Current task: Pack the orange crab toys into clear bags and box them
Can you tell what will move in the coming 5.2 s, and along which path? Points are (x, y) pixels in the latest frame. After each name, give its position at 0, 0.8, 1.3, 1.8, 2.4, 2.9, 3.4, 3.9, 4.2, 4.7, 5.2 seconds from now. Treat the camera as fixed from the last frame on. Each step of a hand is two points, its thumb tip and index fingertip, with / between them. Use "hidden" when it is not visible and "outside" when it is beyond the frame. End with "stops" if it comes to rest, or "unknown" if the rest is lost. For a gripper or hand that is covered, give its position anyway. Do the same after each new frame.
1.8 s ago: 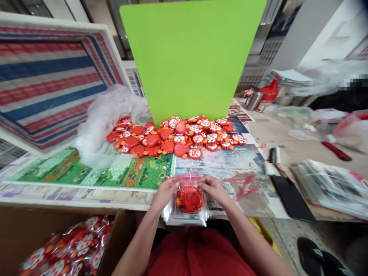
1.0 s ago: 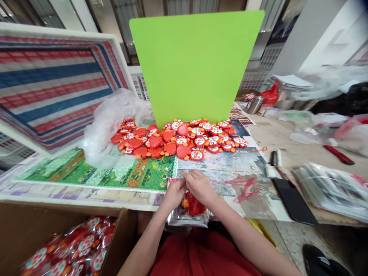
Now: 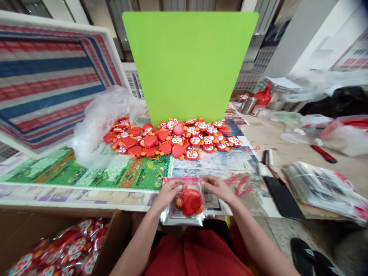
orange crab toy: hidden hidden hidden hidden (197, 168) (206, 155) (203, 169) (193, 167) (188, 193) (188, 196) (187, 199)
left hand: (185, 186)/(185, 184) (180, 186)/(181, 191) (181, 185)/(180, 175) (62, 211)/(33, 197) (185, 193)/(183, 190) (185, 188)/(184, 186) (186, 187)/(186, 186) (188, 190)/(193, 186) (187, 187)/(188, 187) (186, 186)/(188, 188) (179, 182)/(180, 185)
right hand: (203, 182)/(200, 179) (203, 178)/(205, 184) (199, 183)/(197, 171) (190, 161)/(189, 151) (198, 175)/(195, 167) (209, 155)/(211, 145) (207, 168)/(205, 154) (198, 167)/(197, 156) (184, 178)/(179, 179) (197, 182)/(193, 176) (196, 178)/(191, 171)

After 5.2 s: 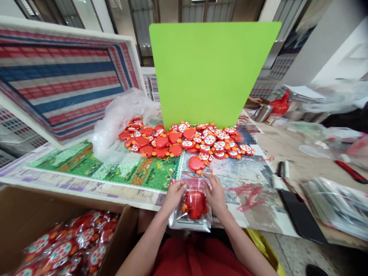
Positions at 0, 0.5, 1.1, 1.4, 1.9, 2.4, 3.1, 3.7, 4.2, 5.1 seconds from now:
clear plastic bag: (194, 202) (195, 206) (196, 202) (195, 203) (194, 201) (3, 261) hidden hidden hidden hidden
orange crab toy: (195, 163) (195, 163) (195, 163) (195, 163) (195, 163) (194, 164) (205, 167) (207, 168) (197, 188) (197, 201)
left hand: (187, 185)/(188, 187) (191, 187)/(197, 187) (190, 188)/(187, 189) (188, 188)/(188, 186) (183, 184)/(183, 188) (77, 202)/(71, 188) (192, 189)/(190, 186) (194, 185)/(194, 185) (194, 184)/(195, 185) (194, 191)/(195, 192)
right hand: (205, 182)/(201, 174) (193, 181)/(186, 174) (239, 178)/(233, 172) (202, 186)/(201, 186) (208, 186)/(205, 188) (196, 164)/(195, 157) (203, 165)/(209, 159) (209, 167)/(212, 165) (195, 174)/(193, 177) (207, 181)/(208, 177)

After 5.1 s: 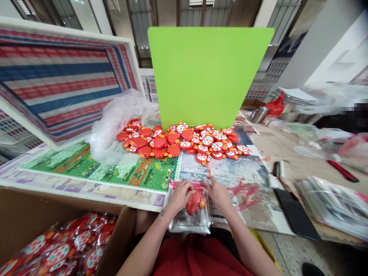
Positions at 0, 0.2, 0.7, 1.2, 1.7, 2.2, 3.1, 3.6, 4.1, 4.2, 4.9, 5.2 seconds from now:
orange crab toy: (195, 201) (195, 200) (196, 210) (195, 205) (196, 207) (198, 203) (198, 200) (173, 189) hidden hidden hidden hidden
clear plastic bag: (192, 206) (192, 206) (194, 209) (193, 206) (194, 208) (196, 204) (197, 202) (172, 190) hidden hidden hidden hidden
orange crab toy: (202, 157) (202, 157) (202, 157) (202, 157) (202, 157) (202, 157) (202, 157) (202, 157) (202, 157) (202, 157) (183, 163) (183, 163)
left hand: (193, 191)/(193, 192) (193, 192)/(193, 193) (194, 190)/(195, 190) (189, 187)/(188, 189) (190, 186)/(194, 182) (189, 187)/(192, 184) (185, 187)/(185, 188) (163, 177)/(160, 173) (113, 197)/(109, 185) (162, 193)/(162, 181) (192, 203)/(191, 193) (191, 194)/(187, 190)
right hand: (205, 182)/(206, 178) (204, 190)/(202, 185) (205, 183)/(204, 176) (198, 183)/(193, 179) (192, 183)/(185, 174) (213, 177)/(211, 175) (210, 187)/(207, 188) (203, 169)/(203, 167) (205, 146)/(210, 140) (203, 151)/(206, 145) (182, 178)/(183, 162) (183, 169)/(182, 162)

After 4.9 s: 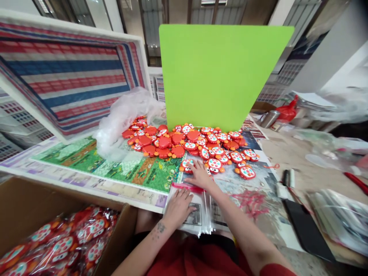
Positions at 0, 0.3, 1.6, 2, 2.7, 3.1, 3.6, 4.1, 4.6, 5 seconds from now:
orange crab toy: (189, 165) (188, 165) (192, 180) (194, 180) (199, 193) (193, 214) (196, 209) (199, 213) (196, 208) (197, 209)
left hand: (195, 206)/(194, 196) (194, 196)/(190, 192) (197, 201)/(200, 200) (196, 199)/(196, 201) (193, 190)/(192, 193) (192, 192)/(192, 191) (191, 191)/(190, 192) (191, 193)/(197, 193) (188, 191)/(189, 192) (189, 192)/(190, 189)
right hand: (185, 179)/(188, 163) (187, 170)/(186, 163) (195, 181)/(195, 172) (196, 180)/(196, 171) unknown

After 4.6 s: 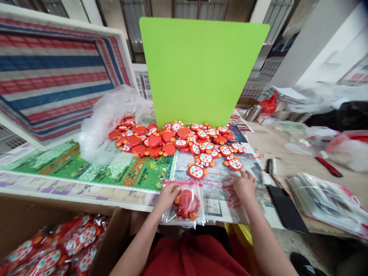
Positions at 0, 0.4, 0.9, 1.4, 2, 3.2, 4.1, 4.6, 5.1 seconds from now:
orange crab toy: (187, 203) (188, 204) (189, 201) (111, 190) hidden hidden hidden hidden hidden
clear plastic bag: (186, 203) (187, 204) (188, 203) (109, 191) hidden hidden hidden hidden hidden
orange crab toy: (196, 172) (196, 172) (196, 172) (196, 172) (203, 172) (202, 182) (186, 188) (185, 200) (188, 201)
left hand: (181, 188)/(182, 189) (181, 188)/(182, 186) (177, 187)/(178, 190) (98, 190)/(97, 183) (184, 188)/(184, 186) (185, 186)/(184, 183) (187, 187)/(185, 188) (184, 187)/(184, 189) (181, 184)/(181, 185)
right hand: (237, 179)/(231, 175) (197, 188)/(195, 187) (202, 185)/(202, 188) (199, 176)/(198, 170) (203, 177)/(204, 169) (204, 187)/(203, 180) (191, 175)/(190, 176) (195, 181)/(191, 174) (197, 177)/(196, 170)

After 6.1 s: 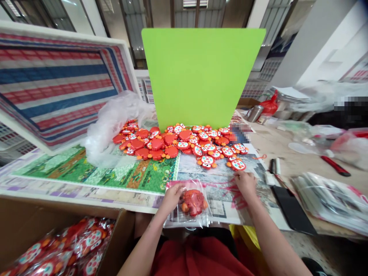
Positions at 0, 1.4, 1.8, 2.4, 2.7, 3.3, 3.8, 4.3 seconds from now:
orange crab toy: (207, 161) (207, 161) (204, 166) (207, 175) (213, 167) (188, 178) (188, 188) (189, 198)
right hand: (237, 177)/(234, 175) (207, 167)/(207, 162) (198, 170)/(202, 165) (210, 179)/(204, 170) (211, 169)/(211, 163) (190, 175)/(188, 171) (197, 180)/(194, 176) (197, 179)/(193, 174)

